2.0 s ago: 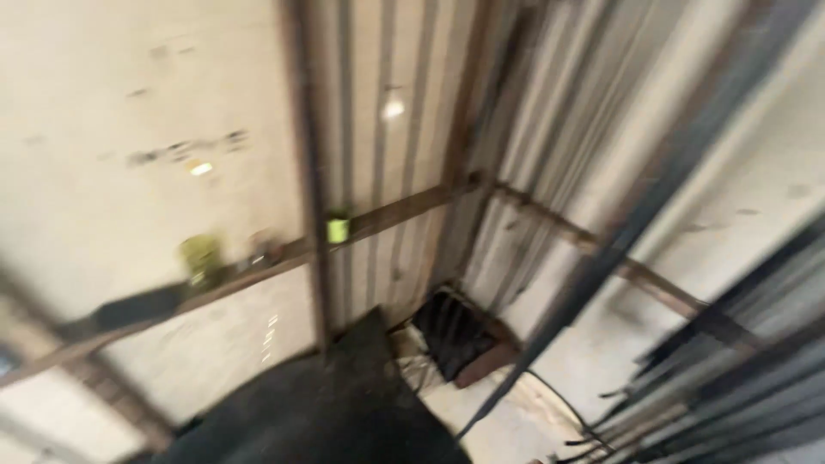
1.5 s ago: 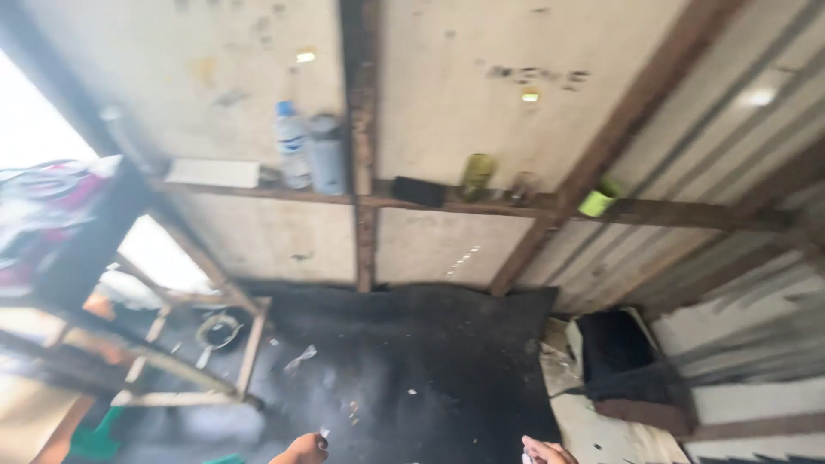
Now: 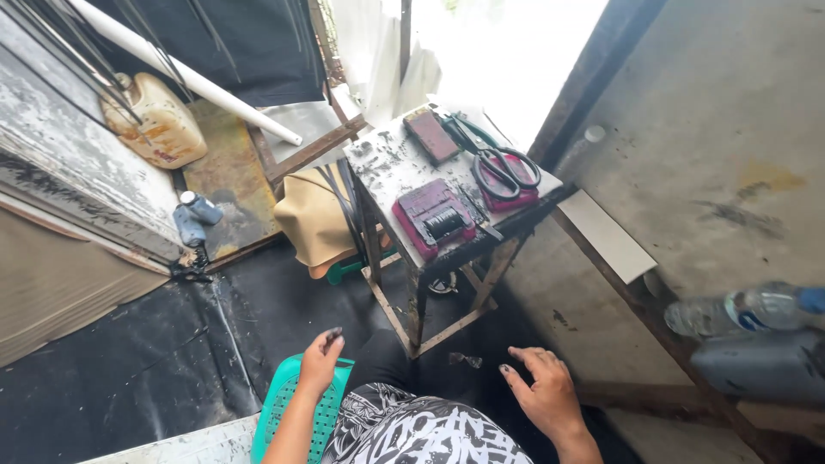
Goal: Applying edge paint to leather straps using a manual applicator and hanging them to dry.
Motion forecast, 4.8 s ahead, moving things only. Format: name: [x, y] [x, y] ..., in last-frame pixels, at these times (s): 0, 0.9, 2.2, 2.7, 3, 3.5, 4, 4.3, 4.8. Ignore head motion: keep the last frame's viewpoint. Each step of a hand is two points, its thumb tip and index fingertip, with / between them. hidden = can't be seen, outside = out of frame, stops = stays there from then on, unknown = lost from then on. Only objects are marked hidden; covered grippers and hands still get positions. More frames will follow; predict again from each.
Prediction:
black leather strap: hidden hidden [334, 182] [329, 180] [324, 187] [314, 170] [309, 215] [306, 246] [343, 255]
left hand: [340, 339]/[339, 329] [348, 176]/[353, 166] [335, 212]/[334, 213] [345, 203]/[338, 203] [336, 206]/[327, 204] [320, 181]/[318, 183] [309, 240]/[315, 235] [276, 212]/[281, 211] [316, 244]/[309, 232]
right hand: [506, 370]/[509, 350] [498, 243]/[495, 224] [550, 346]/[552, 346] unknown

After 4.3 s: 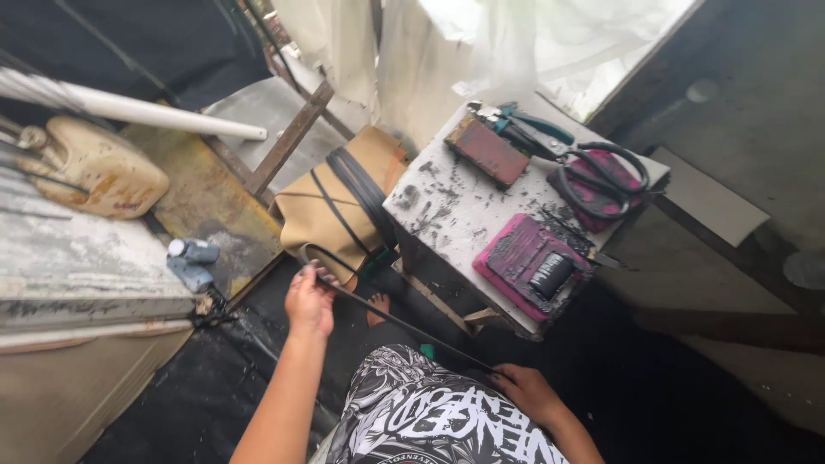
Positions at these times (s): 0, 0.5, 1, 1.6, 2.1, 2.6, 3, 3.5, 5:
black leather strap: [367, 305] [430, 323] [512, 346] [465, 290] [468, 195] [464, 195] [504, 229] [563, 278] [497, 224]
left hand: [310, 267]/[314, 263] [367, 288]/[351, 273] [491, 338]/[494, 353] [402, 266]/[416, 257] [430, 167]/[433, 160] [430, 168]/[428, 161] [463, 196]/[464, 192] [511, 239]/[508, 240] [452, 199]/[457, 191]
right hand: [492, 378]/[488, 381] [520, 387]/[513, 365] [518, 369]/[534, 323] [602, 349]/[612, 324] [571, 270]/[559, 260] [557, 267]/[546, 265] [605, 303]/[593, 301] [665, 365]/[652, 358] [578, 288]/[563, 278]

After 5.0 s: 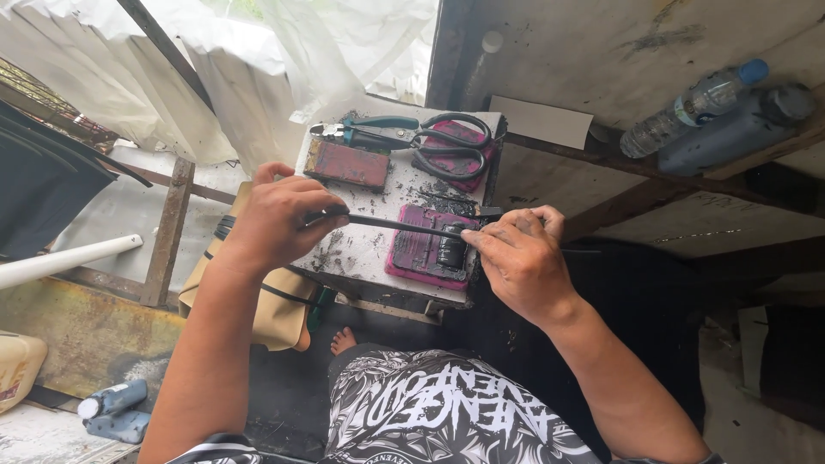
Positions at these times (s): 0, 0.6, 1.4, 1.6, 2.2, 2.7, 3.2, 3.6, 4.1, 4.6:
black leather strap: [387, 223] [428, 232] [500, 250] [506, 254] [411, 227] [429, 232] [495, 246] [510, 250] [496, 245] [400, 222]
left hand: [343, 219]/[343, 209] [384, 219]/[381, 220] [463, 239]/[453, 234] [477, 243]/[463, 235] [360, 221]/[361, 208] [378, 218]/[375, 215] [433, 233]/[432, 233] [464, 234]/[457, 227] [467, 235]/[466, 224] [339, 213]/[338, 203]
right hand: [483, 241]/[467, 239] [521, 249]/[507, 249] [595, 265]/[582, 263] [581, 260]/[561, 254] [502, 243]/[485, 238] [516, 247]/[499, 244] [578, 262]/[561, 259] [589, 265]/[574, 260] [531, 252]/[514, 241] [487, 239]/[471, 235]

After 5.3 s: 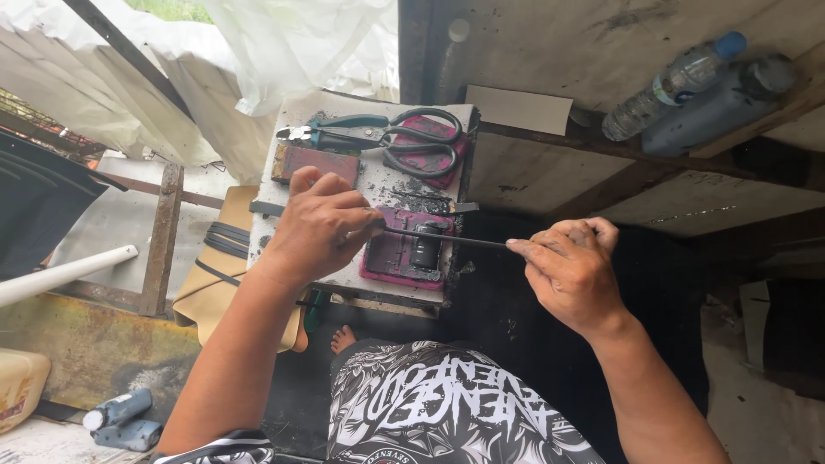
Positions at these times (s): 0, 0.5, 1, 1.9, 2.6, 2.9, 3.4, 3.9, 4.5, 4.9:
black leather strap: [441, 237] [493, 246] [498, 248] [382, 226] [460, 239] [486, 243] [503, 252] [459, 238] [382, 226] [421, 232]
left hand: [376, 225]/[375, 224] [422, 234]/[418, 232] [452, 235]/[444, 227] [320, 218]/[318, 211] [390, 226]/[388, 228] [415, 232]/[410, 232] [438, 237]/[430, 226] [412, 233]/[414, 215] [310, 214]/[306, 210] [347, 217]/[342, 216]
right hand: [531, 250]/[514, 250] [576, 261]/[562, 259] [566, 251]/[545, 246] [474, 240]/[453, 236] [549, 254]/[530, 252] [576, 256]/[557, 254] [577, 255]/[559, 250] [507, 250]/[489, 239] [466, 239]/[448, 235] [502, 248]/[485, 245]

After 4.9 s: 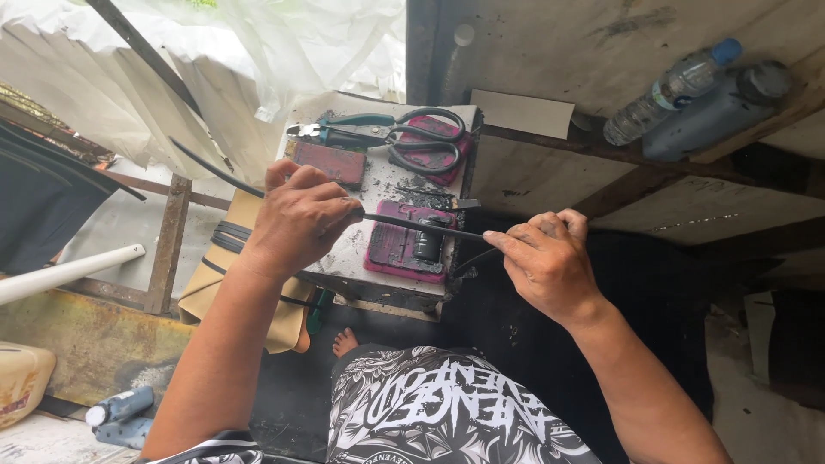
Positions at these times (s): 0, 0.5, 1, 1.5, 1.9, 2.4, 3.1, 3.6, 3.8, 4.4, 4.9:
black leather strap: [428, 228] [489, 243] [510, 247] [495, 244] [422, 220] [383, 223] [460, 238] [512, 248] [523, 247] [529, 247] [427, 217]
left hand: [357, 212]/[352, 211] [411, 226]/[406, 231] [439, 226]/[434, 216] [457, 227]/[450, 216] [325, 207]/[329, 188] [293, 204]/[294, 199] [370, 217]/[367, 217] [420, 231]/[414, 228] [434, 228]/[422, 223] [461, 223]/[450, 216] [328, 202]/[330, 189]
right hand: [507, 245]/[490, 241] [567, 263]/[550, 259] [581, 258]/[566, 254] [531, 250]/[508, 239] [495, 241]/[481, 234] [471, 240]/[456, 236] [548, 257]/[533, 255] [594, 271]/[579, 265] [599, 270]/[584, 261] [570, 251]/[549, 248] [508, 233]/[493, 226]

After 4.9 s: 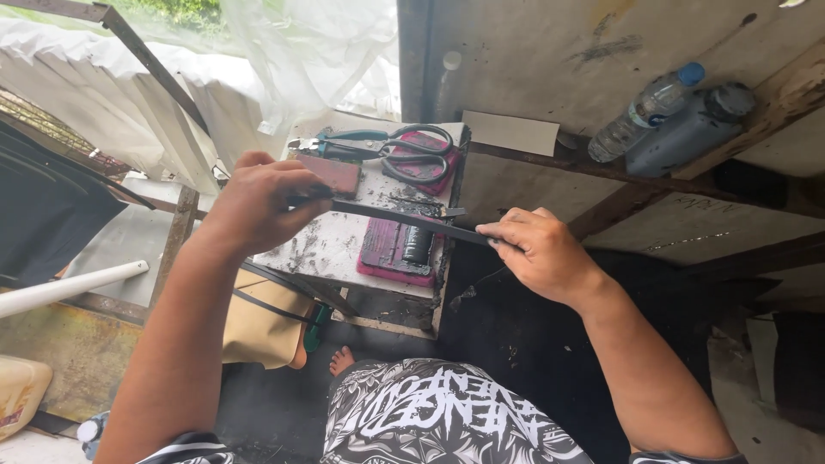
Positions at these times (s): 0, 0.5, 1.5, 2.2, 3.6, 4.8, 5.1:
black leather strap: [419, 222] [362, 215] [438, 237] [485, 250] [521, 261] [676, 300] [725, 317]
left hand: [327, 207]/[329, 195] [274, 204]/[275, 195] [351, 219]/[346, 220] [385, 235]/[385, 234] [416, 238]/[409, 235] [538, 281]/[521, 280] [563, 297]/[541, 303]
right hand: [495, 238]/[481, 231] [445, 230]/[434, 227] [516, 254]/[506, 252] [569, 266]/[557, 267] [612, 285]/[598, 283] [733, 348]/[738, 334] [747, 360]/[755, 342]

